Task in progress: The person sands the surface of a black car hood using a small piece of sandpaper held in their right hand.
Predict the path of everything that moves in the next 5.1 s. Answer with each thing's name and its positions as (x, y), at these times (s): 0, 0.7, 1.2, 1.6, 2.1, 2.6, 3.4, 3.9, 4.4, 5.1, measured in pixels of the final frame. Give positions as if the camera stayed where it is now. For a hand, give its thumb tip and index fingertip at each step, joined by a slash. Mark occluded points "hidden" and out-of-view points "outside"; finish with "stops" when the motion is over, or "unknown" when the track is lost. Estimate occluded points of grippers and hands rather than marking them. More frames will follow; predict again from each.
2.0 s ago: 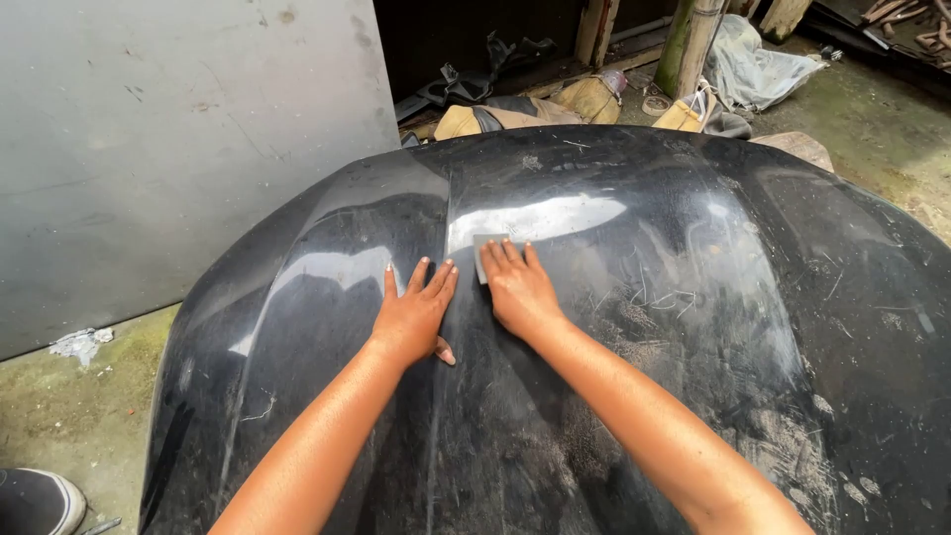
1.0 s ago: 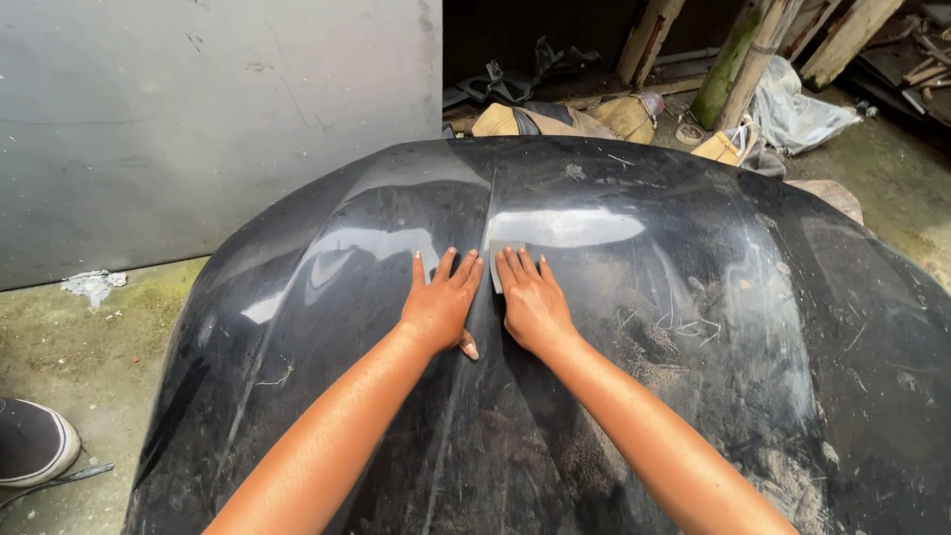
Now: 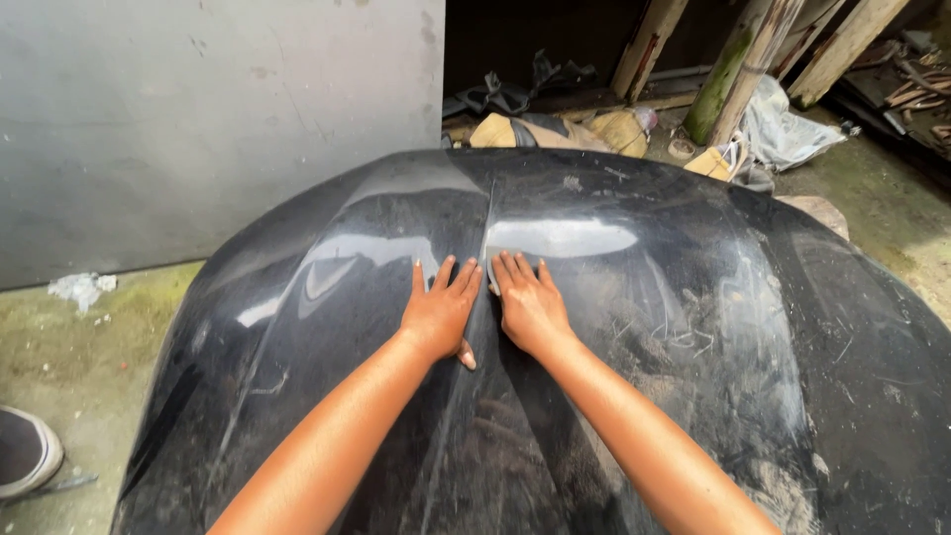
small gray sandpaper piece: (505, 272) (510, 267) (505, 263) (558, 264) (588, 273) (591, 328) (633, 325) (645, 327) (635, 335) (619, 352)
left hand: (473, 369)/(479, 270) (471, 367)/(479, 269) (472, 368)/(479, 270) (498, 350)/(496, 271) (566, 292)/(555, 273) (579, 305)/(572, 286) (605, 325)/(599, 286) (657, 419)/(631, 293) (629, 416)/(631, 298) (599, 394)/(611, 281)
right hand: (493, 290)/(495, 261) (520, 290)/(504, 253) (502, 282)/(494, 252) (578, 251)/(562, 239) (625, 260)/(623, 259) (617, 322)/(623, 321) (663, 326)/(672, 335) (661, 331)/(668, 331) (665, 339)/(695, 274) (631, 348)/(641, 334)

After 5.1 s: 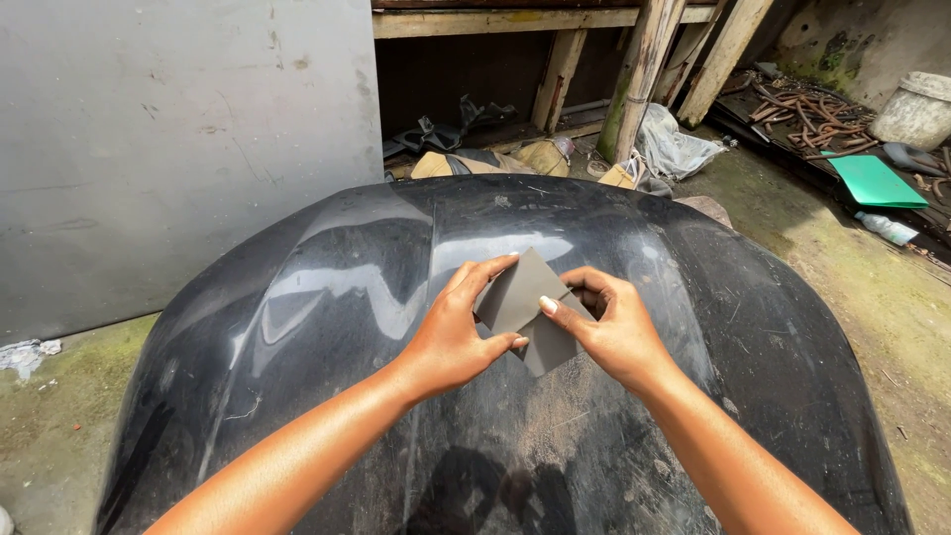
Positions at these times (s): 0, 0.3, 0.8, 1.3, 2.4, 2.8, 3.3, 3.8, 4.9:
small gray sandpaper piece: (530, 309) (542, 276) (527, 296) (529, 310) (523, 308) (526, 320) (524, 317) (519, 319) (499, 346)
left hand: (520, 342)/(515, 256) (513, 308)/(479, 253) (507, 293)/(496, 286) (495, 302)/(500, 288) (513, 287)/(507, 282) (520, 299)/(515, 295) (517, 295)/(507, 295) (516, 297)/(511, 297) (429, 370)/(426, 313)
right hand: (539, 306)/(546, 295) (548, 282)/(556, 282) (549, 295)/(561, 301) (555, 305)/(552, 289) (544, 299)/(564, 291) (534, 299)/(534, 303) (541, 301)/(542, 299) (539, 299)/(542, 301) (515, 363)/(493, 336)

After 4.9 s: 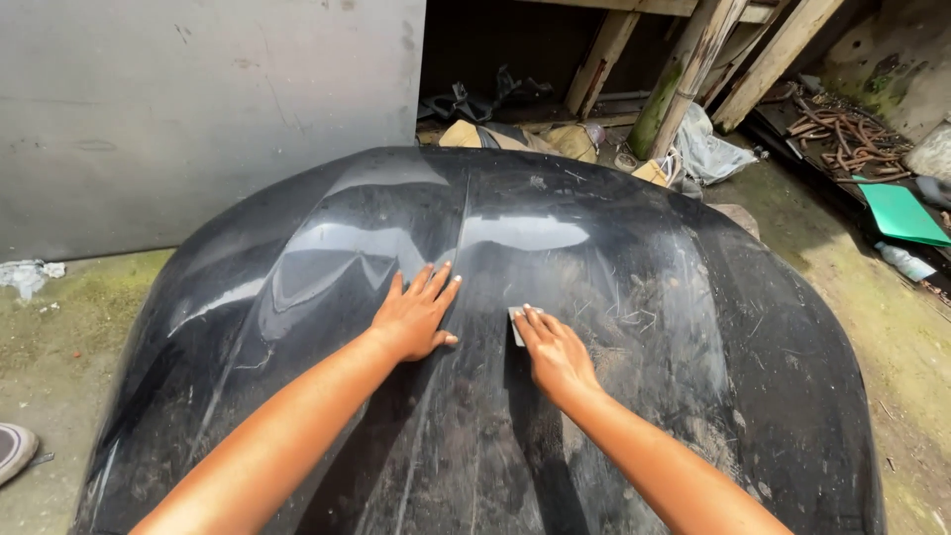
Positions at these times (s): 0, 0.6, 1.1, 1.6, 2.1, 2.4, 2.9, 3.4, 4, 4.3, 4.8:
small gray sandpaper piece: (525, 325) (524, 293) (528, 275) (532, 273) (539, 256) (540, 257) (533, 260) (526, 234) (521, 239) (515, 247) (517, 255)
right hand: (538, 344)/(519, 315) (520, 316)/(514, 284) (517, 295)/(519, 264) (534, 298)/(522, 262) (544, 278)/(536, 242) (544, 276)/(536, 241) (532, 277)/(530, 243) (519, 251)/(521, 223) (510, 252)/(513, 229) (513, 262)/(509, 234) (512, 271)/(512, 240)

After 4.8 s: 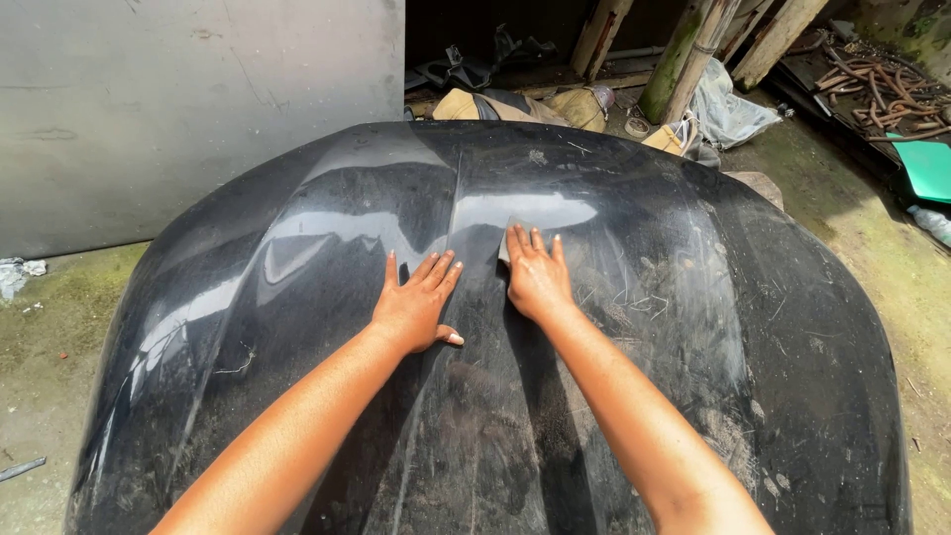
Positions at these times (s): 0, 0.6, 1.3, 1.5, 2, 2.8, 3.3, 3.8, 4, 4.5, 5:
small gray sandpaper piece: (517, 248) (527, 241) (507, 262) (518, 258) (526, 351) (521, 315) (517, 330) (498, 324) (518, 299) (500, 314) (487, 305)
right hand: (511, 267)/(510, 231) (520, 260)/(518, 226) (506, 289)/(495, 250) (524, 282)/(510, 242) (526, 385)/(513, 345) (510, 340)/(512, 303) (528, 357)/(506, 321) (505, 356)/(488, 317) (525, 329)/(512, 291) (511, 345)/(489, 306) (489, 333)/(478, 295)

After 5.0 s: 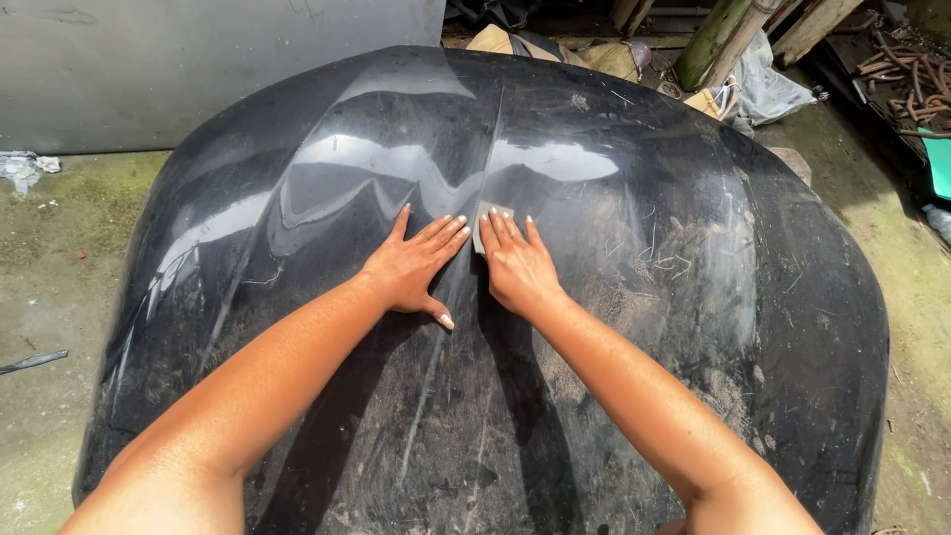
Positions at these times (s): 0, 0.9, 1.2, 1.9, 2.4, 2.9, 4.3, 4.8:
small gray sandpaper piece: (493, 229) (493, 273) (501, 268) (491, 272) (511, 255) (489, 260) (504, 227) (490, 224)
left hand: (457, 332)/(467, 230) (425, 348)/(463, 242) (422, 349)/(467, 246) (430, 345)/(474, 252) (447, 336)/(473, 245) (474, 308)/(474, 236) (463, 322)/(474, 226) (463, 321)/(470, 218)
right hand: (492, 257)/(485, 218) (509, 298)/(485, 268) (510, 292)/(493, 259) (499, 300)/(481, 266) (519, 283)/(508, 247) (488, 284)/(484, 250) (512, 256)/(499, 217) (495, 259)/(479, 218)

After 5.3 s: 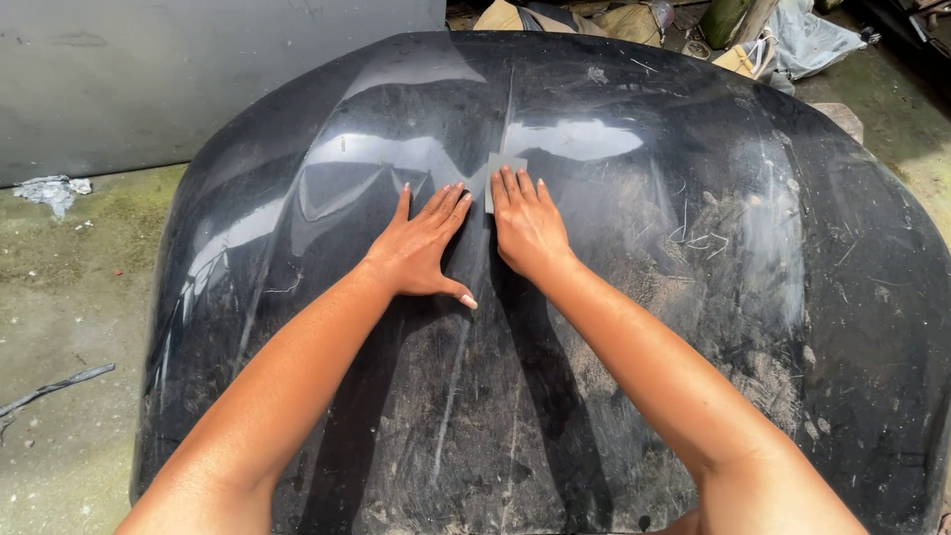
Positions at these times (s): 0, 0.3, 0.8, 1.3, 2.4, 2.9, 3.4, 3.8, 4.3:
small gray sandpaper piece: (505, 184) (500, 213) (512, 143) (514, 144) (496, 340) (514, 251) (527, 248) (518, 268) (501, 329)
left hand: (481, 309)/(469, 198) (480, 293)/(468, 201) (484, 272)/(467, 202) (477, 282)/(469, 200) (443, 394)/(481, 279) (437, 385)/(464, 269) (441, 393)/(472, 279) (442, 387)/(479, 280) (414, 393)/(461, 289)
right hand: (510, 218)/(497, 177) (498, 244)/(491, 205) (496, 166)/(505, 137) (503, 171)/(506, 140) (508, 371)/(479, 343) (515, 283)/(495, 251) (539, 283)/(519, 244) (527, 303)/(508, 265) (515, 362)/(489, 334)

